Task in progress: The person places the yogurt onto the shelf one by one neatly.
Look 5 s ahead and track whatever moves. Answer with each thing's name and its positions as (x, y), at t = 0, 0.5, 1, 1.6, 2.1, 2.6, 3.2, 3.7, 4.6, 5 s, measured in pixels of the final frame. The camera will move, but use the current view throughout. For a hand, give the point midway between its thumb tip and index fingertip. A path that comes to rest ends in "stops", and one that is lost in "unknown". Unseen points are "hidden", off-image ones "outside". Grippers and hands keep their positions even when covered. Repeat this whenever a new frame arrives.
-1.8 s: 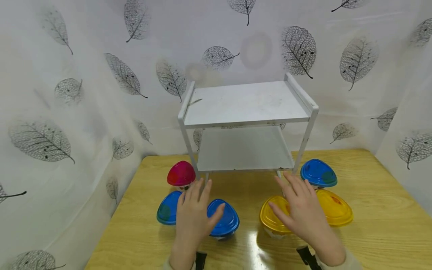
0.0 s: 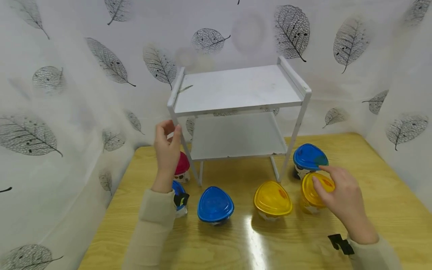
yogurt cup with yellow lid: (315, 193) (315, 193) (315, 193) (322, 191) (321, 192) (318, 191) (317, 189) (315, 189) (312, 187) (309, 186)
right hand: (317, 173) (333, 183) (336, 195) (325, 196) (325, 195) (327, 193) (329, 183) (319, 186) (319, 183) (320, 181)

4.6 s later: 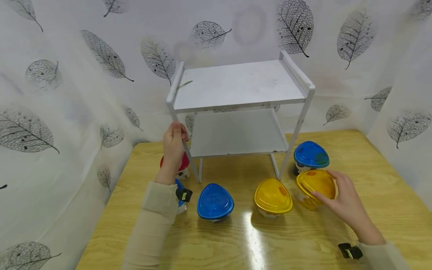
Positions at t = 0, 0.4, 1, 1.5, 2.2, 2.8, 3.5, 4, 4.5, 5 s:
yogurt cup with yellow lid: (315, 189) (314, 188) (314, 187) (315, 188) (315, 187) (315, 188) (321, 177) (323, 157) (311, 124) (282, 82)
right hand: (320, 182) (320, 180) (330, 182) (326, 194) (315, 194) (314, 192) (318, 183) (315, 167) (303, 133) (277, 91)

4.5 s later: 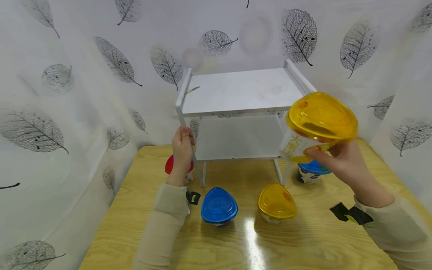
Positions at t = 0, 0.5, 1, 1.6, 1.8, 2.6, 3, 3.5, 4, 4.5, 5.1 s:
yogurt cup with yellow lid: (317, 128) (289, 88) (246, 73) (212, 79) (213, 79) (201, 78) (195, 76) stops
right hand: (309, 137) (284, 96) (245, 80) (218, 81) (220, 80) (211, 82) (205, 81) (229, 82) (257, 110) (282, 140) (303, 158)

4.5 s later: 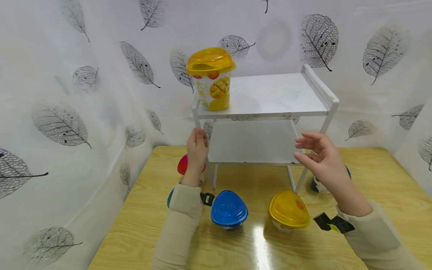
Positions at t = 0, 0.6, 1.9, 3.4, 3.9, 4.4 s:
yogurt cup with blue lid: (326, 181) (326, 181) (320, 173) (316, 173) (320, 172) (320, 173)
right hand: (298, 145) (319, 165) (328, 167) (335, 161) stops

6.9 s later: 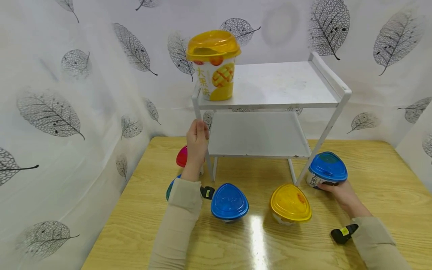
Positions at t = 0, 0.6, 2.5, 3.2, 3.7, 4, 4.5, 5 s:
yogurt cup with blue lid: (326, 170) (336, 161) hidden (340, 62) (315, 65) (311, 65) (312, 65) (303, 64)
right hand: (324, 173) (331, 164) unknown

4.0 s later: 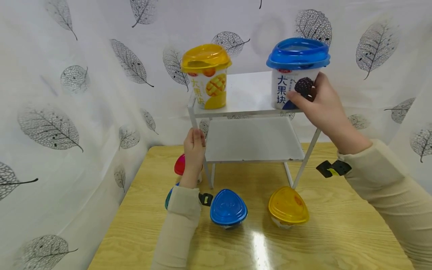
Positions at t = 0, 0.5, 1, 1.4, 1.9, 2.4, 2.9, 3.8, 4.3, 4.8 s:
yogurt cup with blue lid: (296, 73) (296, 73) (288, 72) (281, 72) (280, 72) (271, 73) (258, 72) stops
right hand: (295, 82) (308, 81) (298, 80) (296, 78) (292, 81) (282, 81) (271, 81) (287, 91) (286, 137) (274, 182)

